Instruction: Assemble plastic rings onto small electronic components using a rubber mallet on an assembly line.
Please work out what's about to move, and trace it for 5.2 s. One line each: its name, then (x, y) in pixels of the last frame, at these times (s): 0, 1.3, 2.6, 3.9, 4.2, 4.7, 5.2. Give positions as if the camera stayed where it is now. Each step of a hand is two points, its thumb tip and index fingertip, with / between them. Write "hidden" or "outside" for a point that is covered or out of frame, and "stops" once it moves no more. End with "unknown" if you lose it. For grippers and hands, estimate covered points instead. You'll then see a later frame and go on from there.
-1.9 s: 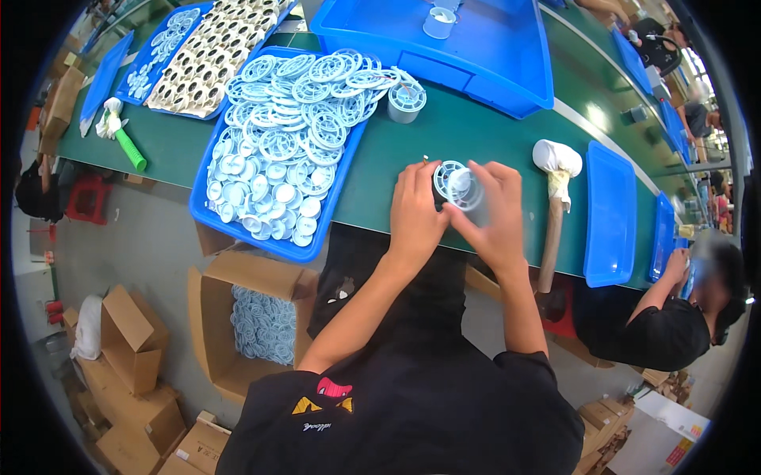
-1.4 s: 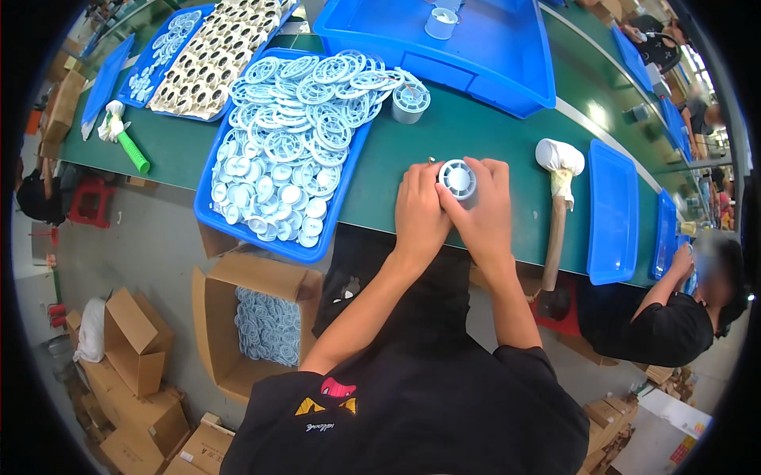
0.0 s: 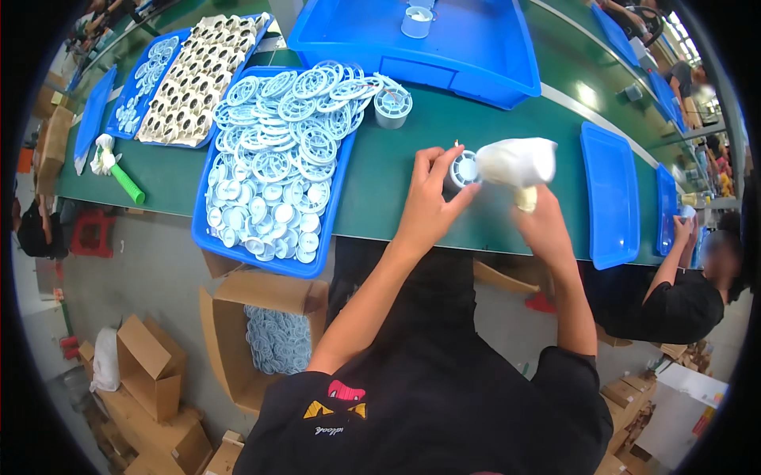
white-wrapped mallet with wooden handle: (523, 184) (534, 161) (528, 151) stops
pale blue cylindrical wired component: (464, 172) (479, 176) (534, 173) (601, 163) (601, 163) hidden hidden
pale blue slotted plastic ring: (467, 167) (480, 166) (516, 163) hidden hidden hidden hidden
pale blue cylindrical wired component: (392, 107) (392, 107) (426, 121) (444, 179) (453, 177) (449, 180) (442, 179)
small round plastic cap: hidden hidden hidden hidden hidden (285, 213) (446, 173)
left hand: (476, 191)/(460, 149) (488, 188)/(463, 140) (437, 137)/(407, 105) (459, 193)/(444, 150) (468, 199)/(451, 155) (454, 196)/(444, 159) (448, 195)/(443, 157)
right hand: (517, 201)/(521, 189) (531, 179)/(532, 160) (505, 163)/(529, 137) (433, 106)/(442, 89) (312, 240)/(303, 231) (306, 242)/(297, 229) (452, 186)/(450, 165)

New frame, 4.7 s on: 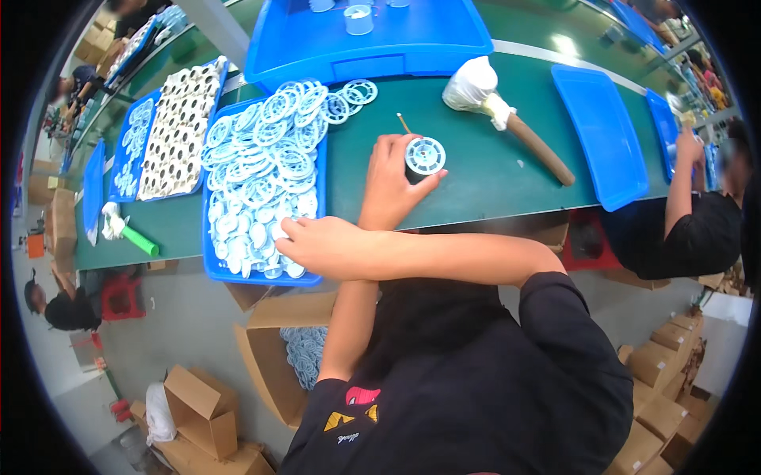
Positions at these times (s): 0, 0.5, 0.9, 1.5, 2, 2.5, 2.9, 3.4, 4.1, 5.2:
white-wrapped mallet with wooden handle: (499, 112) (499, 112) (499, 112) (499, 112) (499, 112) (499, 112) (499, 112) (499, 112) (488, 143) (487, 132)
pale blue cylindrical wired component: (423, 159) (419, 160) (421, 168) (413, 176) (414, 176) (415, 176) (418, 174) (422, 176) (419, 173) (426, 162)
small round plastic cap: (282, 232) (420, 154) (422, 163) (414, 172) (415, 173) (417, 172) (420, 169) (423, 172) (422, 170) (429, 158)
pale blue slotted plastic ring: hidden hidden hidden (456, 151) (436, 166) (413, 171) (419, 169) (422, 173) (422, 170) (429, 158)
left hand: (437, 174)/(417, 142) (431, 175)/(414, 139) (436, 185)/(409, 151) (429, 190)/(401, 157) (427, 191)/(400, 158) (421, 186)/(402, 158) (436, 185)/(400, 154) (437, 190)/(406, 152) (433, 192)/(392, 145) (446, 176)/(394, 133)
right hand: (308, 254)/(296, 243) (428, 165)/(420, 145) (398, 103)/(392, 90) (467, 159)/(479, 156) (428, 181)/(435, 140) (405, 189)/(417, 152) (415, 181)/(426, 146) (488, 132)/(508, 102) (482, 171)/(497, 161) (503, 156)/(501, 112)

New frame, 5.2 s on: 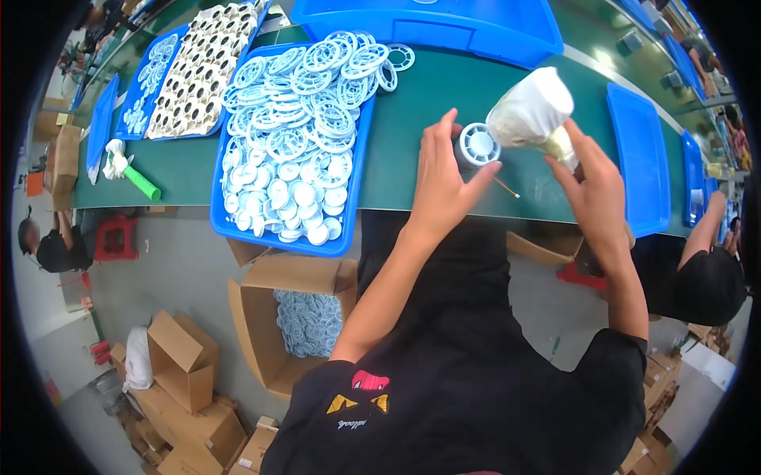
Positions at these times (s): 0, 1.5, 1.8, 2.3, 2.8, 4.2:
white-wrapped mallet with wooden handle: (549, 133) (547, 109) stops
pale blue cylindrical wired component: (477, 147) (565, 137) (635, 154) stops
small round plastic cap: (480, 144) (563, 136) (602, 144) (645, 157) stops
pale blue slotted plastic ring: (480, 144) (571, 135) (641, 152) (648, 154) stops
pale blue cylindrical wired component: hidden outside outside outside outside (470, 76)
left hand: (494, 167)/(450, 109) (483, 140)/(480, 123) outside (410, 2)/outside outside (482, 115)/(463, 60)
right hand: (556, 161)/(567, 118) (549, 146)/(570, 120) (626, 156)/(645, 147) outside outside (468, 113)/(455, 101)

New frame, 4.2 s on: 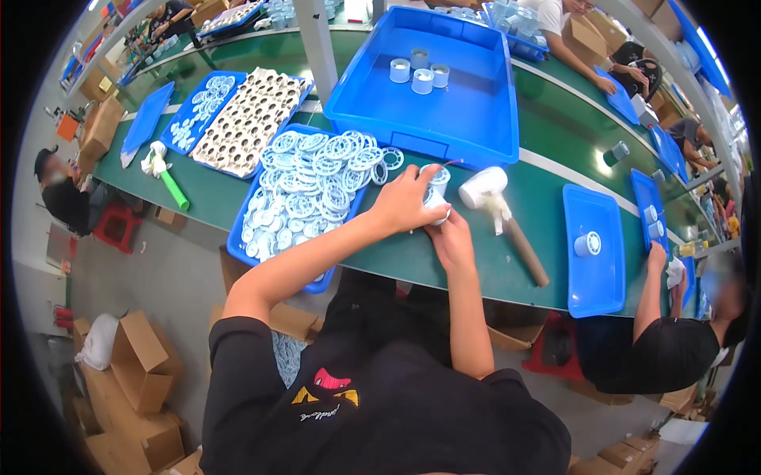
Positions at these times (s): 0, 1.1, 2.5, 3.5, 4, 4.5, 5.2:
pale blue cylindrical wired component: (440, 76) (426, 93) (407, 74) (399, 256) (396, 254) (394, 260) (396, 272)
pale blue cylindrical wired component: hidden hidden hidden (484, 262) (479, 234) (477, 227) (477, 227)
pale blue cylindrical wired component: (435, 209) (413, 214) stops
pale blue cylindrical wired component: (436, 179) (447, 192) stops
pale blue cylindrical wired component: (400, 70) (392, 76) (390, 215) (368, 219) stops
pale blue cylindrical wired component: hidden hidden (368, 202) (396, 190) stops
left hand: (443, 210)/(437, 166) (407, 64)/(403, 52) (397, 223)/(388, 199) (417, 272)/(396, 235) (392, 278)/(382, 237) (400, 279)/(381, 237) (401, 280)/(396, 249)
right hand: (436, 208)/(429, 197) (434, 82)/(430, 79) (418, 63)/(418, 64) (493, 269)/(503, 254) (474, 243)/(492, 226) (405, 281)/(393, 269) (354, 221)/(351, 210)

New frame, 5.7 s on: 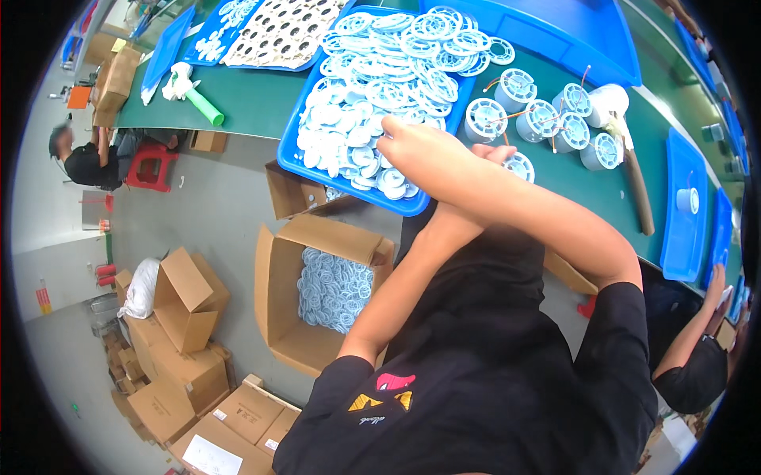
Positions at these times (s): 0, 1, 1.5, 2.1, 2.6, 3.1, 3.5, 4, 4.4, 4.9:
white-wrapped mallet with wooden handle: (620, 133) (620, 133) (620, 133) (620, 133) (620, 133) (620, 133) (617, 132) (681, 262) (675, 260) (663, 246)
pale blue cylindrical wired component: (517, 170) (494, 172) (513, 179) (546, 188) (551, 189) (575, 193) (593, 194) (622, 209) stops
small round plastic cap: hidden hidden (514, 177) (550, 189) (550, 186) (576, 190) (595, 192) (625, 209) stops
pale blue slotted plastic ring: hidden (448, 83) (586, 203) (575, 191) (556, 184) (577, 189) (596, 192) (626, 209) stops
left hand: (514, 192)/(511, 148) (499, 189)/(485, 145) (521, 198)/(508, 156) (548, 210)/(538, 165) (544, 203)/(541, 165) (581, 211)/(572, 166) (597, 214)/(594, 170) (619, 228)/(631, 189) (622, 229)/(637, 193) (627, 222)/(635, 191)
right hand: (403, 161)/(396, 154) (457, 114)/(466, 101) (599, 208)/(598, 202) (561, 210)/(588, 177) (541, 202)/(567, 170) (622, 153)/(634, 140) (608, 145)/(627, 136) (668, 262)/(664, 256) (666, 267)/(655, 265) (653, 257)/(645, 259)

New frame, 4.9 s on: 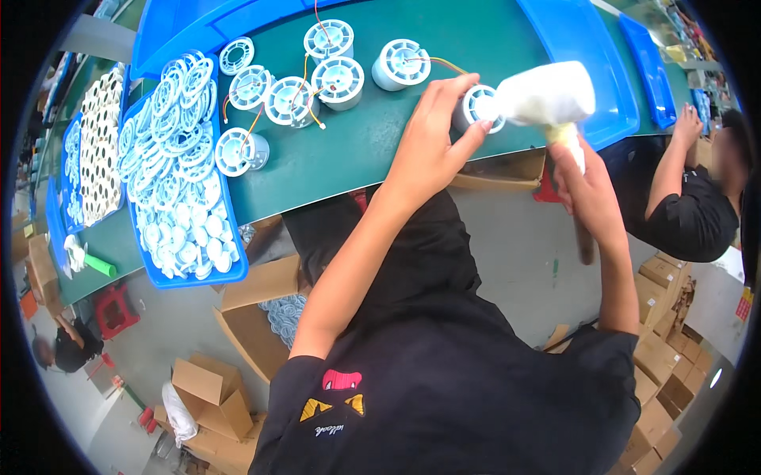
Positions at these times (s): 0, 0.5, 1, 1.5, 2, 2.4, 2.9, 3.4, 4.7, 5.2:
white-wrapped mallet with wooden handle: (560, 125) (562, 91) (532, 166) (471, 188) (448, 149) (505, 79) (485, 61) (479, 65) stops
pale blue cylindrical wired component: (479, 110) (478, 117) (462, 119) (481, 110) (481, 110) (481, 110) (481, 110) hidden hidden hidden
pale blue cylindrical wired component: (401, 64) (401, 64) (401, 64) (417, 59) (361, 63) (378, 149) (321, 152) (385, 162) (364, 149) (361, 150)
small round plastic cap: hidden hidden hidden hidden hidden hidden hidden hidden (342, 137) (348, 158)
left hand: (488, 126)/(480, 83) (491, 140)/(465, 81) (470, 140)/(460, 88) (429, 95)/(440, 44) (410, 77)/(352, 24) (399, 157)/(374, 116) (349, 163)/(303, 121) (408, 184)/(367, 128) (385, 163)/(348, 123) (387, 166)/(345, 127)
right hand: (554, 145)/(547, 148) (564, 114)/(563, 126) (537, 185)/(551, 131) (472, 203)/(487, 163) (447, 171)/(459, 123) (498, 100)/(513, 68) (486, 80)/(502, 57) (393, 128)/(385, 114) (350, 134)/(354, 130) (358, 125)/(344, 105)

